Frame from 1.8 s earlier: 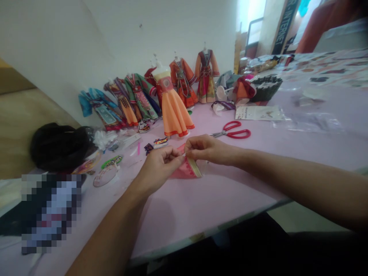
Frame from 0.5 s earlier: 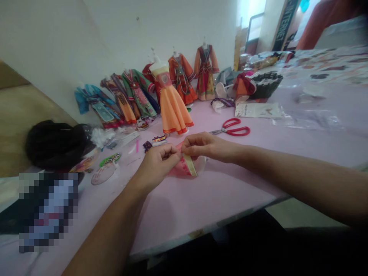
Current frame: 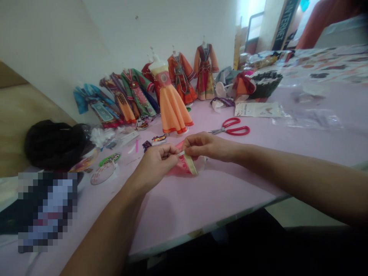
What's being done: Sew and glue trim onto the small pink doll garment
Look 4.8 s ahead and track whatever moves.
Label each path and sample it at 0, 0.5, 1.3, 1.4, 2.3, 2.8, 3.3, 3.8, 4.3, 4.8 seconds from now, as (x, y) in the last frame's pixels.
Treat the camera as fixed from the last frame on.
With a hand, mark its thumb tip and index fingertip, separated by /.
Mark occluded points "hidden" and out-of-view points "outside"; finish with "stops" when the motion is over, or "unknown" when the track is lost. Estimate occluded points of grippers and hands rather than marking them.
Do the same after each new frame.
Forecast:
left hand: (182, 158)/(180, 159) (184, 156)/(179, 162) (182, 155)/(181, 160) (183, 155)/(180, 161) (181, 155)/(178, 160) (177, 158)/(178, 162) (178, 155)/(177, 163) (174, 155)/(180, 155) (173, 155)/(179, 154) (176, 158)/(177, 151)
right hand: (185, 156)/(187, 156) (182, 156)/(187, 157) (185, 153)/(190, 155) (185, 153)/(189, 155) (185, 149)/(190, 152) (186, 155)/(187, 156) (186, 153)/(190, 155) (187, 153)/(190, 154) (189, 150)/(191, 152) (190, 147)/(192, 149)

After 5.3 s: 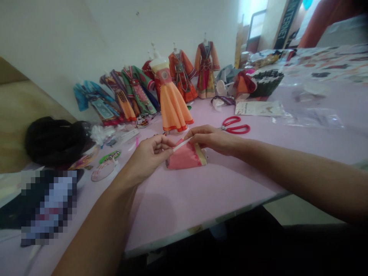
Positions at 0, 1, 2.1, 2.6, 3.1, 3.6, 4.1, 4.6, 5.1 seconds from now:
small pink doll garment: (186, 156) (183, 158) (185, 161) (186, 161) (185, 160) (177, 159) (183, 153) (176, 156) (168, 173)
left hand: (177, 151)/(176, 147) (175, 145)/(176, 145) (178, 151)/(181, 154) (180, 150)/(182, 153) (179, 150)/(180, 154) (156, 135)/(159, 139) (168, 155)/(172, 153) (162, 139)/(159, 140) (180, 151)/(175, 152)
right hand: (189, 143)/(189, 145) (186, 147)/(191, 147) (184, 150)/(188, 151) (185, 149)/(188, 150) (184, 148)/(189, 150) (184, 146)/(189, 148) (194, 135)/(194, 134) (190, 144)/(191, 145) (180, 155)/(179, 159)

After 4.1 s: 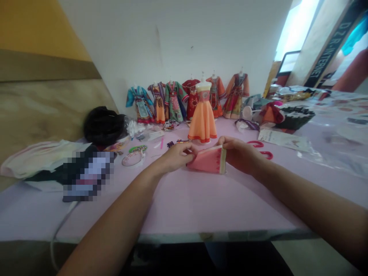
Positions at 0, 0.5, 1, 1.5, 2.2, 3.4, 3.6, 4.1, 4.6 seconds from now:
small pink doll garment: (208, 160) (203, 161) (193, 174) (196, 174) (195, 172) (194, 171) stops
left hand: (194, 158)/(197, 158) (196, 144)/(191, 144) (209, 158)/(203, 157) (207, 150)/(194, 161) (185, 139)/(183, 140) (140, 158)/(141, 158) (139, 157)/(141, 157) (143, 154)/(145, 155) (153, 145)/(150, 146)
right hand: (221, 147)/(221, 147) (217, 154)/(217, 155) (208, 161)/(204, 164) (206, 164)/(204, 167) stops

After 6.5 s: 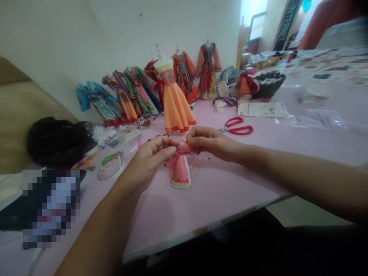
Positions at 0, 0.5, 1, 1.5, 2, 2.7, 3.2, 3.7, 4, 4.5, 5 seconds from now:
small pink doll garment: (181, 166) (181, 164) (178, 172) (181, 175) (183, 176) (180, 179) (180, 175) (182, 175) (182, 174) (179, 171) (181, 170)
left hand: (180, 147)/(180, 145) (182, 150)/(182, 147) (181, 154)/(184, 148) (182, 160)/(188, 155) (186, 163)/(186, 152) (184, 151)/(183, 153) (184, 152)/(182, 158) (183, 153)/(180, 156) (181, 157)/(178, 159) (149, 146)/(146, 147) (110, 175)/(98, 187)
right hand: (187, 143)/(191, 145) (188, 145)/(193, 147) (190, 156)/(192, 154) (191, 147)/(193, 150) (190, 150)/(193, 151) (185, 154)/(191, 155) (185, 154)/(190, 155) (186, 154)/(190, 156) (185, 158)/(190, 157) (185, 152)/(183, 149) (186, 155)/(186, 158)

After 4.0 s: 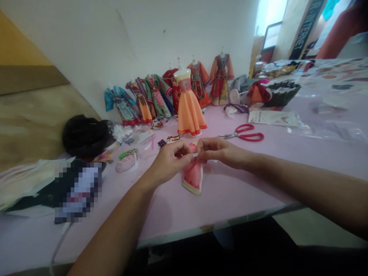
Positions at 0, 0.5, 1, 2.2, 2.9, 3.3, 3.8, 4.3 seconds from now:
left hand: (193, 156)/(190, 157) (165, 144)/(163, 144) (127, 168)/(117, 177) (129, 168)/(121, 174) (133, 156)/(130, 158) (134, 159)/(130, 161) unknown
right hand: (196, 157)/(201, 157) (197, 151)/(195, 149) (198, 155)/(197, 158) (199, 155)/(203, 157) stops

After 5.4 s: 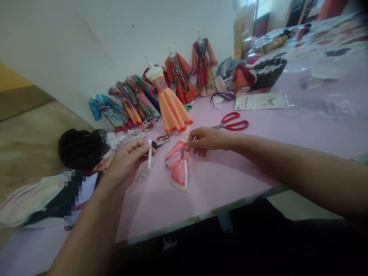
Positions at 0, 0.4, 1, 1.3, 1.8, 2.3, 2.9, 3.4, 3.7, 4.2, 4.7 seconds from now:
red-handled scissors: (229, 123) (229, 123) (229, 123) (223, 125) (227, 125) (228, 124) (228, 123) (203, 137) (201, 141) stops
long white tape strip: (150, 155) (174, 163) (173, 160) (173, 160) (180, 166) (185, 159) (185, 159) (169, 143) (166, 145) (169, 145) (171, 147)
left hand: (152, 147)/(148, 151) (181, 152)/(174, 161) (177, 148)/(172, 157) (175, 146)/(172, 155) (188, 158)/(181, 162) (196, 155)/(186, 158) (196, 155)/(185, 159) (169, 135)/(166, 141) (164, 136)/(163, 142) (173, 143)/(167, 142) (176, 145)/(170, 140)
right hand: (189, 149)/(192, 148) (185, 152)/(182, 149) (222, 115)/(213, 114) (230, 126)/(223, 125) (231, 125)/(226, 120) (232, 126)/(226, 119) (223, 125)/(225, 117) (199, 150)/(198, 139) (196, 155)/(195, 147) (198, 154)/(197, 148) (198, 155)/(198, 149)

